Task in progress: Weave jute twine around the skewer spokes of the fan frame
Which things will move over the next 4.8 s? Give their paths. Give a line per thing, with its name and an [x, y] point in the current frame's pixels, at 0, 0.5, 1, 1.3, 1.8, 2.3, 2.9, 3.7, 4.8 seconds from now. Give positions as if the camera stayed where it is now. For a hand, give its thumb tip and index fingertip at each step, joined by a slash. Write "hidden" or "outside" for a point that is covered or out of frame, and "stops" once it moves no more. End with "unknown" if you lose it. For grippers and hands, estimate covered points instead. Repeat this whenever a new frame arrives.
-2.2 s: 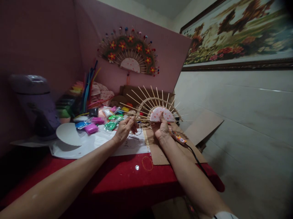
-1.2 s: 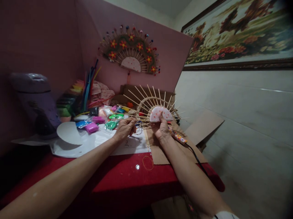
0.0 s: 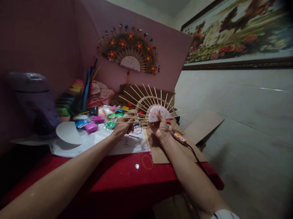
skewer fan frame with pink semicircle base: [155, 106] [155, 107] [154, 108] [153, 108] [152, 110] [151, 110] [147, 111] stops
jute twine strand: [134, 120] [130, 114] [126, 111] [125, 110] [122, 107] [124, 110] [128, 115] [127, 115] [124, 110]
left hand: [137, 116]/[136, 122] [132, 114]/[132, 115] [123, 109]/[122, 110] [119, 108]/[120, 108] [114, 103]/[116, 103] [117, 107]/[118, 109] [126, 117]/[128, 118] [127, 117]/[129, 119] [119, 107]/[118, 108]
right hand: [157, 110]/[156, 111] [157, 111]/[156, 111] [156, 111]/[156, 112] [156, 112]/[155, 112] [154, 112]/[154, 114] [154, 113]/[153, 113] [151, 114]/[151, 112] stops

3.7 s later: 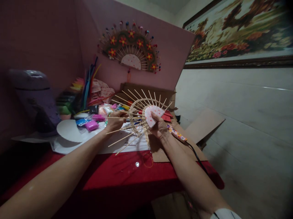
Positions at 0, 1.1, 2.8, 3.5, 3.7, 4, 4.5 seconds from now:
skewer fan frame with pink semicircle base: [146, 111] [146, 111] hidden [147, 111] [148, 111] [151, 110] [153, 109]
jute twine strand: [128, 113] [124, 109] [123, 107] [130, 117] [131, 117] [134, 116] [136, 118]
left hand: [127, 115]/[129, 117] [119, 106]/[119, 107] [120, 105]/[117, 106] [133, 121]/[133, 124] [133, 120]/[133, 123] [132, 120]/[132, 123] [138, 116]/[135, 123]

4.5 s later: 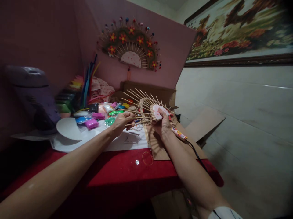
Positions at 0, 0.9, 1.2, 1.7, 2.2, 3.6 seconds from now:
jute twine strand: [136, 116] [144, 119] [141, 119] [140, 119] [138, 118] [132, 108]
left hand: [138, 114]/[135, 121] [143, 129]/[141, 133] [146, 122]/[139, 124] [142, 117]/[138, 122] [140, 117]/[136, 122] [130, 111]/[129, 105]

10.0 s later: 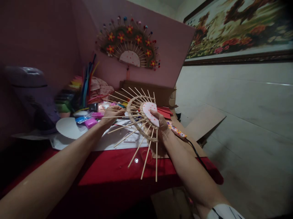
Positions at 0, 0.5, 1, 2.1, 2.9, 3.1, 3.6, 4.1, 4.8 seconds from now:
jute twine strand: [125, 110] [125, 110] [122, 109] [118, 104] [118, 104] [118, 105] [118, 103] [122, 107] [121, 110]
left hand: [128, 110]/[124, 114] [126, 109]/[124, 109] [121, 106]/[118, 106] [112, 104]/[112, 101] [113, 104]/[112, 101] [115, 104]/[113, 101] [109, 100]/[112, 101] [114, 103]/[122, 103] [128, 113]/[129, 111]

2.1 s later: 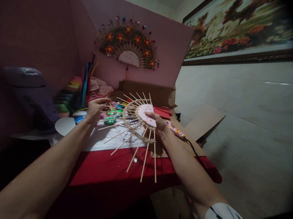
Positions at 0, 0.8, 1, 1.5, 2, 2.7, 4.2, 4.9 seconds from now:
skewer fan frame with pink semicircle base: [139, 116] [138, 118] [137, 118] [139, 118] [139, 117] [139, 118] [139, 116] [152, 103]
jute twine strand: [117, 104] [117, 104] [117, 105] [117, 103] [121, 107] [120, 110] hidden [136, 121]
left hand: [111, 104]/[111, 101] [112, 104]/[111, 101] [114, 104]/[112, 101] [108, 100]/[111, 101] [113, 103]/[121, 103] [127, 112]/[128, 111] unknown
right hand: [145, 114]/[142, 112] [144, 116]/[140, 114] [144, 117]/[140, 115] [145, 116]/[142, 115] [147, 116]/[142, 115] [147, 117]/[142, 117] [145, 115]/[139, 115] [160, 106]/[153, 104]

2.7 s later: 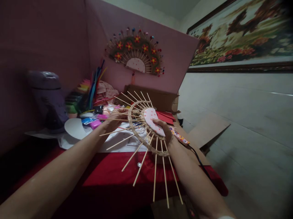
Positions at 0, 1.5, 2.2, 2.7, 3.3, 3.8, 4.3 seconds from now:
skewer fan frame with pink semicircle base: [144, 122] [144, 121] [157, 108] [156, 106] [135, 116] [130, 113] [130, 112]
jute twine strand: [127, 113] hidden [141, 125] [142, 129] [143, 125] [144, 121] [147, 119]
right hand: [152, 121]/[147, 121] [150, 119]/[144, 119] [165, 111]/[159, 109] [143, 119]/[143, 118] unknown

